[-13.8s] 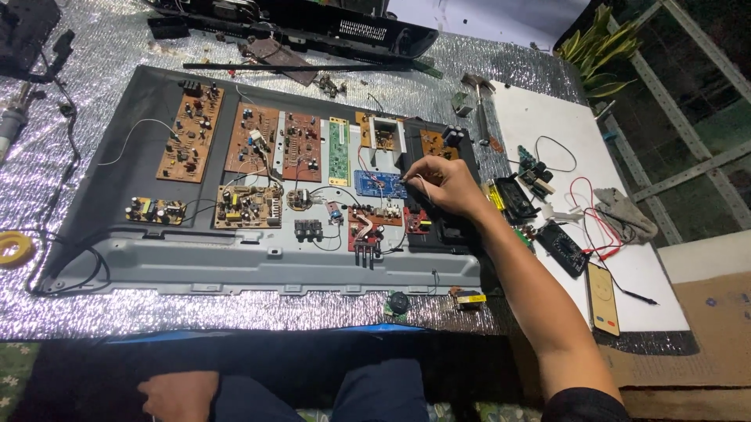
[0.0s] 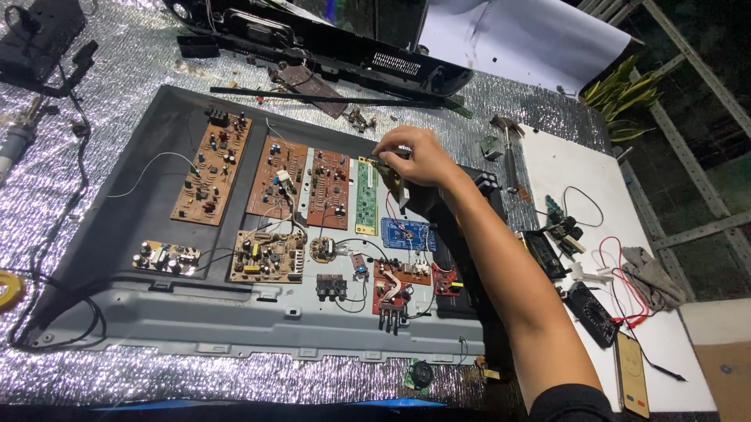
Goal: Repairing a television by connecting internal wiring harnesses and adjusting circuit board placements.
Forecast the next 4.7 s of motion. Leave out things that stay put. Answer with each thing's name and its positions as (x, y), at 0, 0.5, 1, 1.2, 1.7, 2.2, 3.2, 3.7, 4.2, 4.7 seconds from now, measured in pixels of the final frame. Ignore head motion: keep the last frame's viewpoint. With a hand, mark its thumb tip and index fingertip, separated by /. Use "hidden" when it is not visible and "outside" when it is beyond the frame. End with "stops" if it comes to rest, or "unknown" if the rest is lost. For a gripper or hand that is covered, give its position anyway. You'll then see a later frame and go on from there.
thin grey wire: (271, 129) (271, 129) (271, 129) (271, 129) (271, 129) (271, 129) (252, 130) (241, 130) (269, 117) (269, 117)
right hand: (384, 155)/(377, 152) (393, 146)/(388, 127) (366, 205)/(352, 189) (338, 199)/(314, 188) (333, 211)/(322, 203) (313, 243)/(309, 227) (206, 111)/(186, 108) (237, 130)/(231, 132) (271, 120)/(256, 92) (273, 120)/(250, 94)

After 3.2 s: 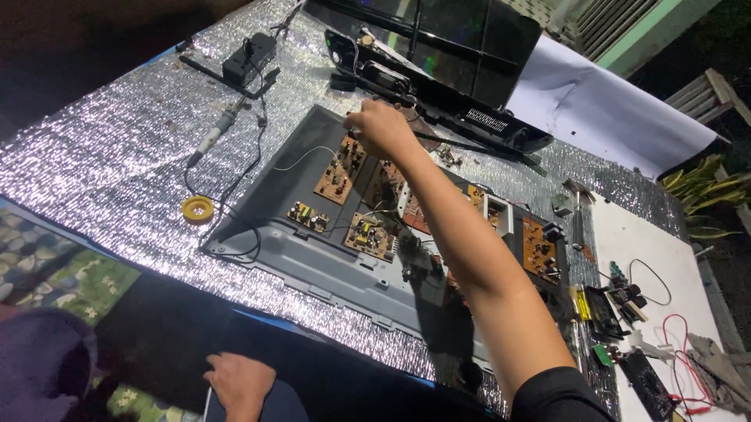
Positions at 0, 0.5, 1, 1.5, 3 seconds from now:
thin grey wire: (385, 150) (381, 150) (401, 144) (401, 144) (413, 160)
left hand: (253, 367)/(234, 367) (255, 373)/(237, 373) (257, 372)/(237, 372) (257, 373)/(240, 376) (260, 376)/(241, 382)
right hand: (362, 131)/(349, 126) (388, 148)/(379, 149) (409, 146)/(401, 124) (410, 146)/(397, 124) (418, 164)/(415, 158)

